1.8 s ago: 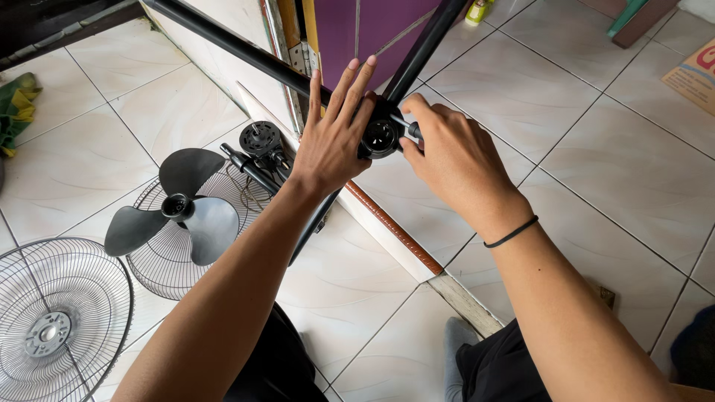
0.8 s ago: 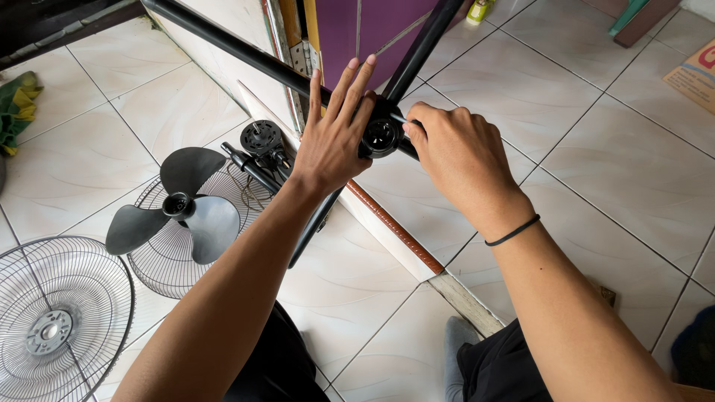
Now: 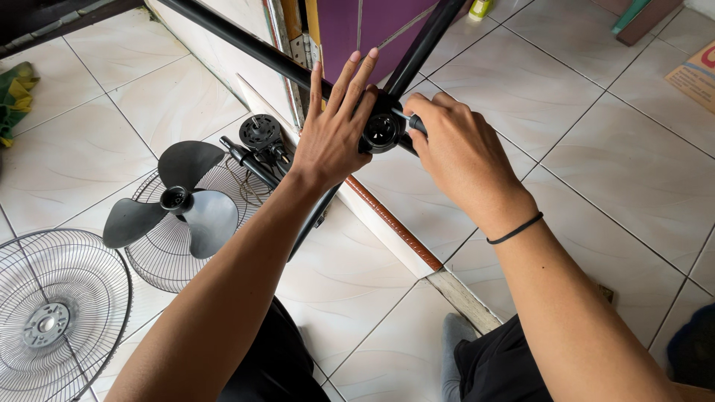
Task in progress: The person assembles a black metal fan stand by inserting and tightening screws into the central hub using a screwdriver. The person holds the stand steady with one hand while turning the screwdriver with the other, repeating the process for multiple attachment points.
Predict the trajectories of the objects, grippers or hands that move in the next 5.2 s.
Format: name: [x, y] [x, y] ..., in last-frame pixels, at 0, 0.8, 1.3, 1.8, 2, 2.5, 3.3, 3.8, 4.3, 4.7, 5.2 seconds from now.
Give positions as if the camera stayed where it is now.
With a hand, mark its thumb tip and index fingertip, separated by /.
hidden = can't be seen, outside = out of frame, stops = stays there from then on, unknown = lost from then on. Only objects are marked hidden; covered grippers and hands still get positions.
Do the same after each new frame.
black-handled screwdriver: [416, 123] [417, 119] [421, 121] [421, 122] [420, 121] [413, 118] [408, 124] [402, 124] [396, 124] [401, 120] [401, 119]
right hand: [410, 129]/[413, 119] [412, 124]/[418, 126] [417, 123]/[422, 121] [422, 129]/[429, 124] [412, 123]/[421, 111] [412, 111]/[423, 119] [402, 131]/[409, 115] [397, 130]/[410, 118] [395, 129]/[410, 120] [395, 125]/[418, 121] [396, 121]/[413, 117]

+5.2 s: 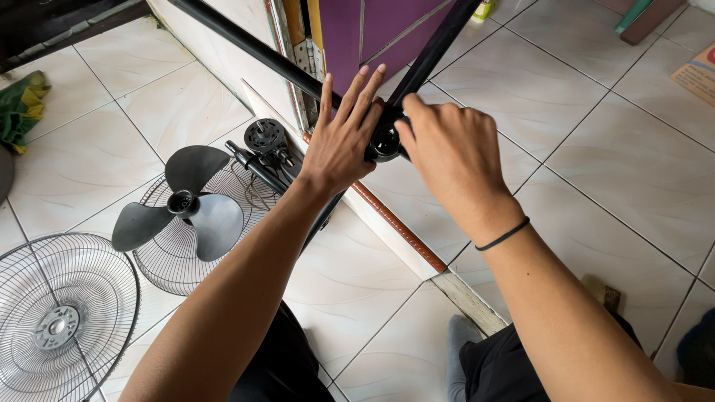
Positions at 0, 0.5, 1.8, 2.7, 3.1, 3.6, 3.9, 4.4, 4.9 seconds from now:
black-handled screwdriver: [404, 122] [412, 127] [429, 121] [422, 125] [422, 127] [428, 120] [430, 120] [429, 121] [434, 124]
right hand: [399, 124]/[416, 120] [406, 129]/[419, 118] [416, 121]/[434, 119] [422, 132]/[431, 124] [415, 133]/[422, 123] [421, 117]/[439, 130] [418, 121]/[438, 126] [421, 114]/[444, 134] [425, 126]/[442, 124]

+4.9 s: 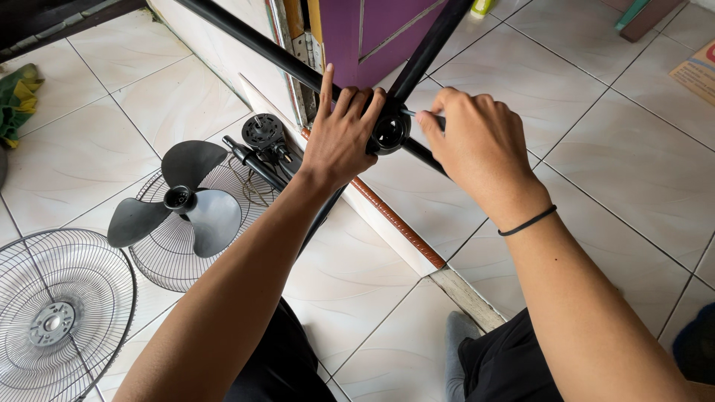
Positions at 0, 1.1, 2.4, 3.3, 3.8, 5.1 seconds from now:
black cross-shaped fan stand base: [388, 128] [402, 138] [399, 139] [405, 145] [406, 146] [395, 138]
black-handled screwdriver: [433, 119] [451, 112] [453, 105] [433, 138] [441, 140] [436, 123]
left hand: [368, 162]/[379, 90] [390, 175]/[399, 99] [386, 174]/[400, 105] [384, 174]/[408, 111] [384, 175]/[408, 113] [379, 174]/[390, 103]
right hand: [425, 121]/[441, 119] [438, 79]/[435, 96] [441, 102]/[431, 95] [433, 140]/[441, 142] [444, 159]/[445, 137] [425, 121]/[444, 120]

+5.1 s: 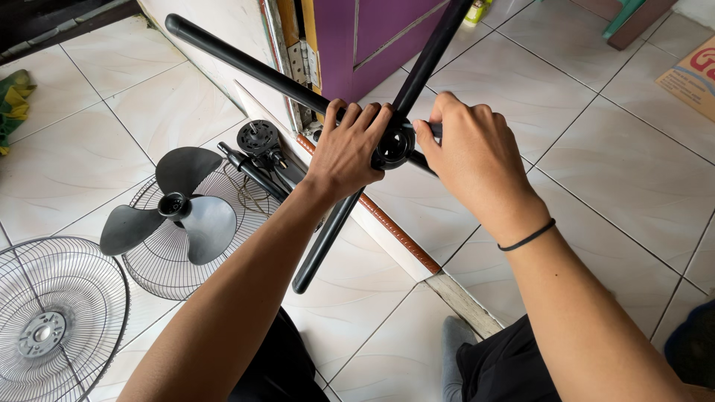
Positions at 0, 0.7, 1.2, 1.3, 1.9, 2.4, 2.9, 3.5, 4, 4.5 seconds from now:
right hand: [420, 127]/[440, 127] [422, 120]/[446, 127] [422, 129]/[435, 124] [425, 117]/[445, 128] [420, 128]/[437, 119] [422, 112]/[444, 131] [417, 127]/[423, 117] [415, 129]/[431, 117] [425, 130]/[427, 131] [417, 134]/[426, 118]

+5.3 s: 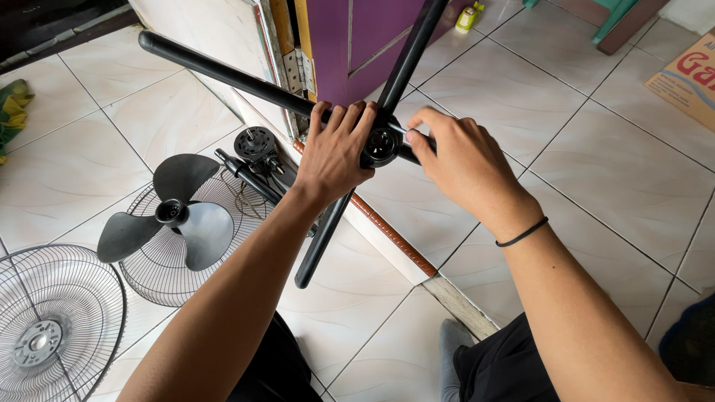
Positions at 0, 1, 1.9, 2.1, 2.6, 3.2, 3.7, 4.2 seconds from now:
black cross-shaped fan stand base: [379, 141] [382, 143] [385, 147] [385, 150] [384, 149] [388, 143] [397, 146] [402, 147]
black-handled screwdriver: [421, 138] [415, 137] [409, 135] [402, 132] [408, 133] [409, 131] [409, 121] [443, 129]
left hand: [365, 176]/[370, 104] [367, 177]/[375, 107] [368, 178]/[380, 113] [369, 181]/[378, 115] [372, 184]/[377, 114] [374, 174]/[379, 107] [383, 177]/[387, 109] [391, 184]/[392, 118]
right hand: [411, 135]/[418, 136] [406, 145]/[413, 137] [424, 139]/[415, 131] [425, 145]/[417, 140] [431, 144]/[424, 133] [409, 138]/[419, 146] [439, 140]/[435, 140] [452, 141]/[457, 129]

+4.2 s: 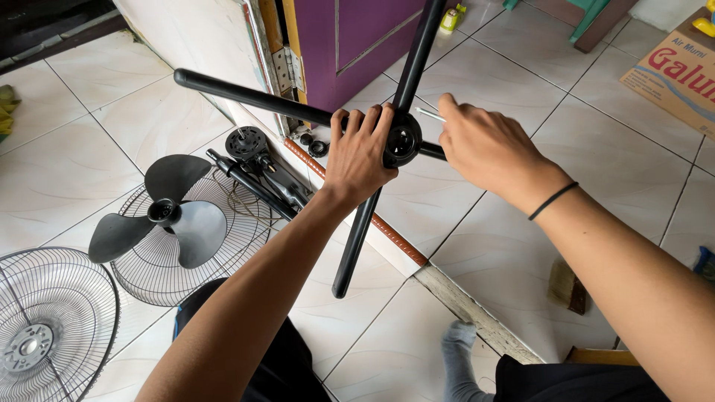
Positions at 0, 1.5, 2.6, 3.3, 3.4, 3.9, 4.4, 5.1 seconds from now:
black cross-shaped fan stand base: [399, 138] [437, 194] [430, 190] [427, 192] stops
black-handled screwdriver: [440, 118] [478, 190] [459, 175] [459, 180] [460, 177] [458, 166] [449, 160] [390, 153]
left hand: [389, 175]/[389, 109] [401, 220]/[428, 154] [409, 222]/[421, 170] [411, 222]/[419, 177] [412, 221]/[420, 176] [416, 217]/[420, 166] [396, 195]/[393, 158] [337, 181]/[330, 159]
right hand: [449, 130]/[453, 118] [480, 197]/[475, 180] [463, 182]/[456, 172] [456, 186]/[450, 176] [454, 185]/[450, 173] [458, 167]/[450, 160] [443, 159]/[434, 140] [386, 154]/[385, 154]

